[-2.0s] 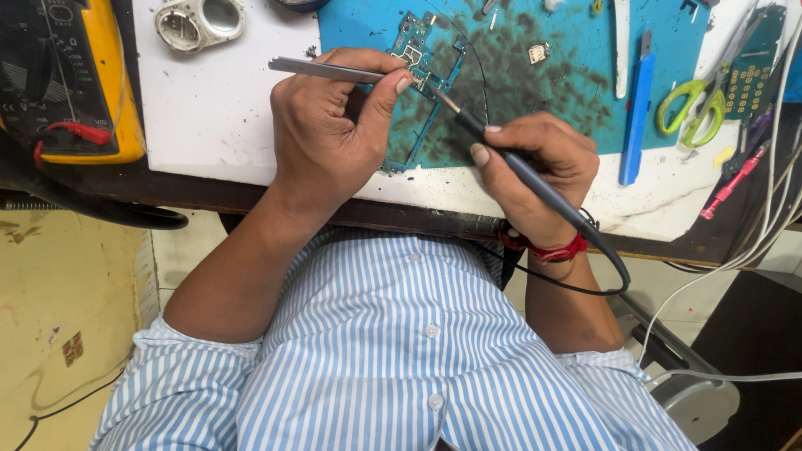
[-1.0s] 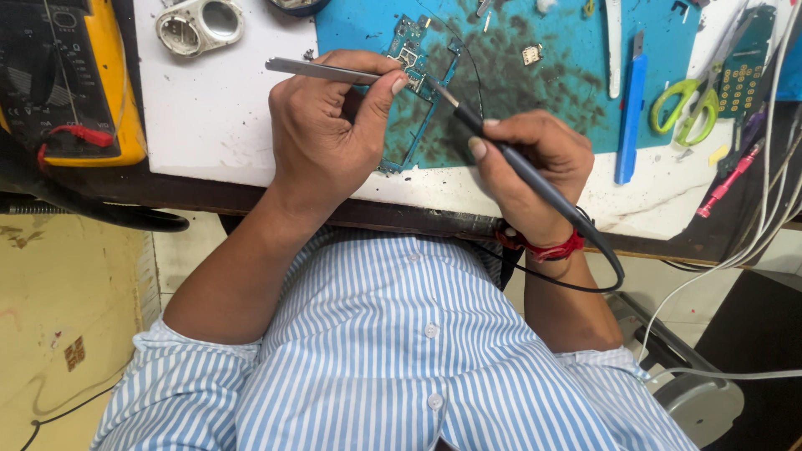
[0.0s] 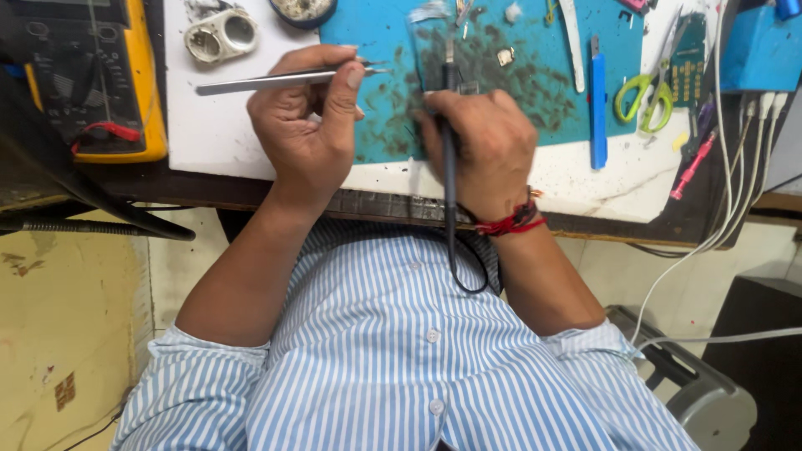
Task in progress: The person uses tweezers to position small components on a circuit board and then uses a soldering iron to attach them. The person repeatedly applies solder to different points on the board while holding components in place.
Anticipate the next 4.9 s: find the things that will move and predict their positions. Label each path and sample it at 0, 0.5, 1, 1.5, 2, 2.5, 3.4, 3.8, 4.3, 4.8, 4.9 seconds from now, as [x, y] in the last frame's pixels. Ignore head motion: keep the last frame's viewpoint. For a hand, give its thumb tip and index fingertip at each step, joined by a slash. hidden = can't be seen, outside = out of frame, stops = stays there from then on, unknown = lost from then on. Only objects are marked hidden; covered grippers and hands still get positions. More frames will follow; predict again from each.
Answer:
metal tweezers: [288, 80] [316, 71] [319, 69] [329, 70] [327, 70] stops
dark gray soldering iron: [450, 140] [481, 119] [488, 124] [491, 168] [488, 168] [485, 166] [484, 161] [485, 161] [486, 167] stops
blue phone circuit board: [454, 85] [443, 100] [421, 98] stops
left hand: [355, 70]/[351, 56] [376, 70]/[370, 58] [380, 68]/[375, 63] stops
right hand: [425, 112]/[432, 95] [451, 124]/[465, 75] [454, 114]/[478, 81] [444, 137]/[458, 130] [441, 135]/[453, 127] [442, 135]/[451, 126] [441, 132]/[450, 120] [442, 131]/[451, 123] [439, 137]/[449, 127] stops

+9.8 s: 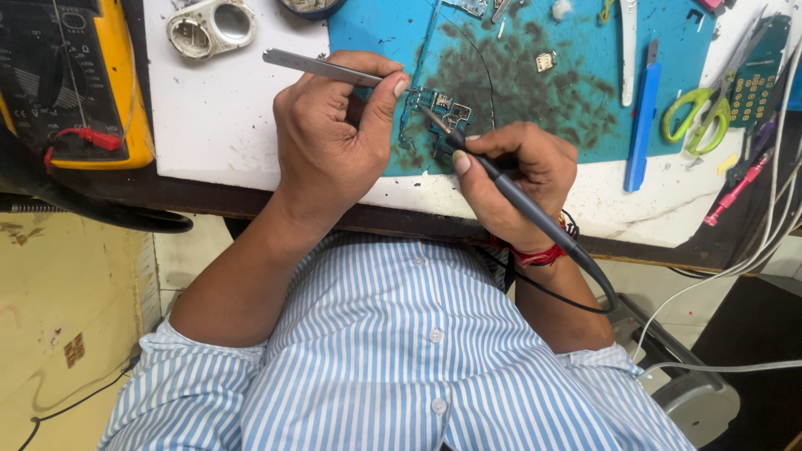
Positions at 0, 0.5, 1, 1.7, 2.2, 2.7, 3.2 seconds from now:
dark gray soldering iron: [511, 192] [513, 190] [511, 193] [513, 192] [509, 184] [512, 149] [494, 145]
right hand: [463, 151]/[475, 143] [464, 152]/[475, 145] [462, 153]/[474, 146] [463, 148]/[474, 141] [465, 147]/[476, 138] [466, 122]/[499, 85] [432, 141]/[491, 80]

